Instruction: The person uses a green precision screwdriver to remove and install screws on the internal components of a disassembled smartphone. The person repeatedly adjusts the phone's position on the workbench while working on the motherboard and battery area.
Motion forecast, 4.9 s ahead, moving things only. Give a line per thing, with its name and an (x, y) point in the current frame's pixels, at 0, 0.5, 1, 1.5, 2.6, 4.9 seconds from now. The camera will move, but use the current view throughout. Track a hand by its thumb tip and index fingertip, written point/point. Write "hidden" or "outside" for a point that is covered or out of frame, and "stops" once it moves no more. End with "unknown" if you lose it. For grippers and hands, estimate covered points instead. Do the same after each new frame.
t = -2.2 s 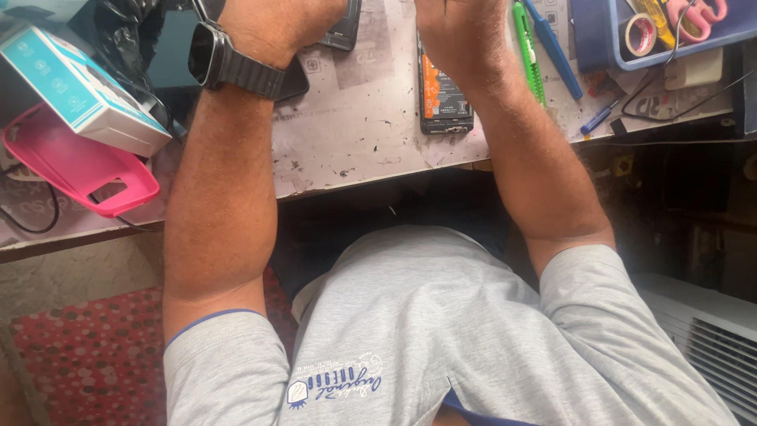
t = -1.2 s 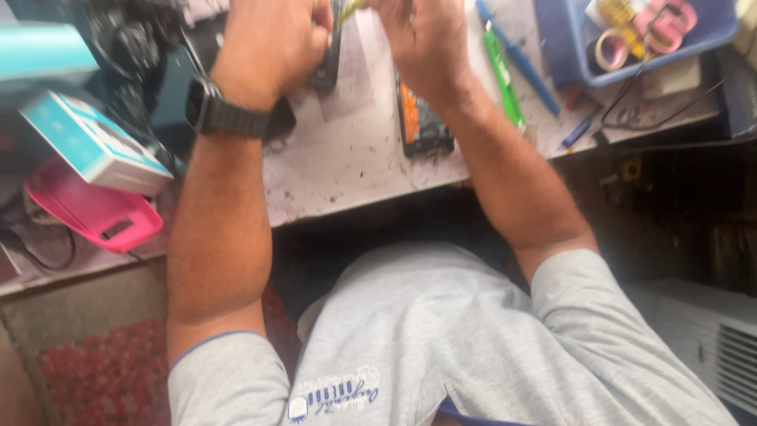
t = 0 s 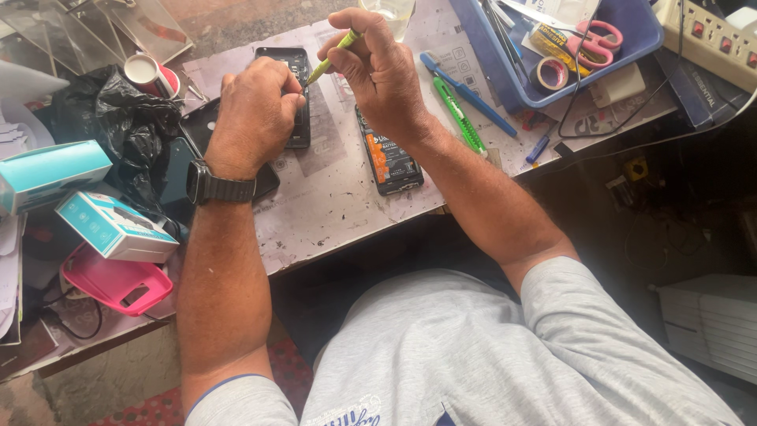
left hand: (303, 96)/(295, 97) (304, 98)/(296, 97) (306, 98)/(298, 99) (310, 97)/(300, 97) (313, 96)/(302, 96) (329, 93)/(322, 86)

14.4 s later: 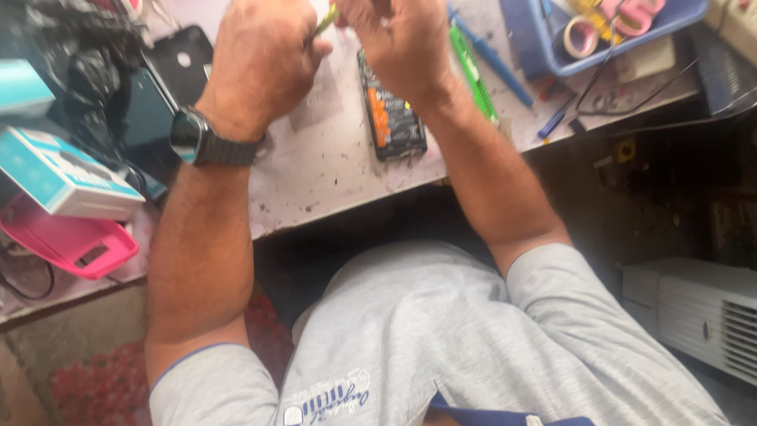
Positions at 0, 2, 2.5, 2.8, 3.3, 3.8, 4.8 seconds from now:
green precision screwdriver: hidden (416, 34) (424, 37) (429, 39) (439, 42) (429, 43) (425, 39)
left hand: (328, 47)/(306, 42) (340, 61)/(326, 62) unknown

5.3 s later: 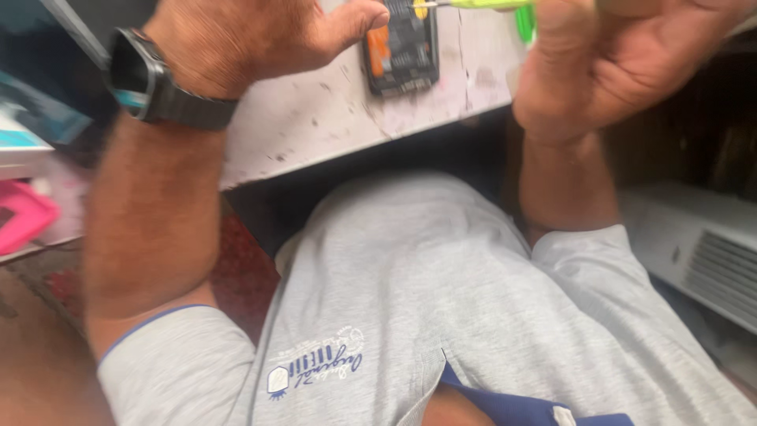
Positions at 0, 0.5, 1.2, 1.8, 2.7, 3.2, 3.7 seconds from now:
green precision screwdriver: (491, 4) (518, 77) (500, 57) (503, 50) (491, 34) (491, 39) (490, 41)
opened smartphone with orange-and-black battery: (400, 41) (396, 36) (394, 25) stops
right hand: (553, 12)/outside (517, 83)/(570, 44) (491, 65)/(540, 27) (493, 59)/(544, 22) (467, 46)/(495, 3) (471, 43)/(480, 11) (467, 52)/(474, 13)

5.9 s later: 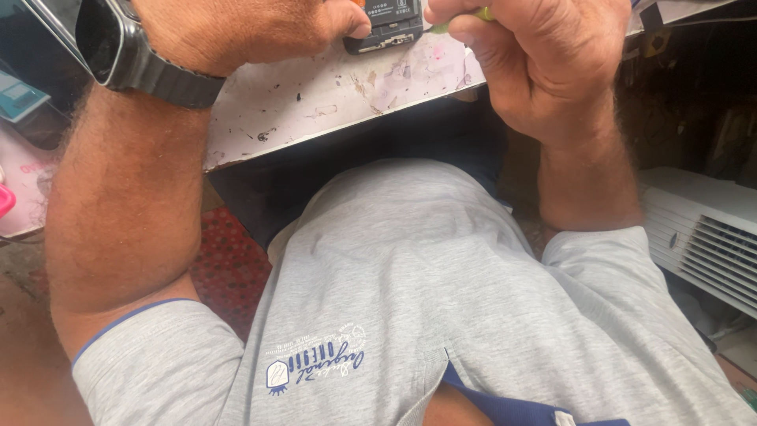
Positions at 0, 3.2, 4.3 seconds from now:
green precision screwdriver: (473, 17) hidden outside
right hand: (437, 39)/(446, 3) outside outside

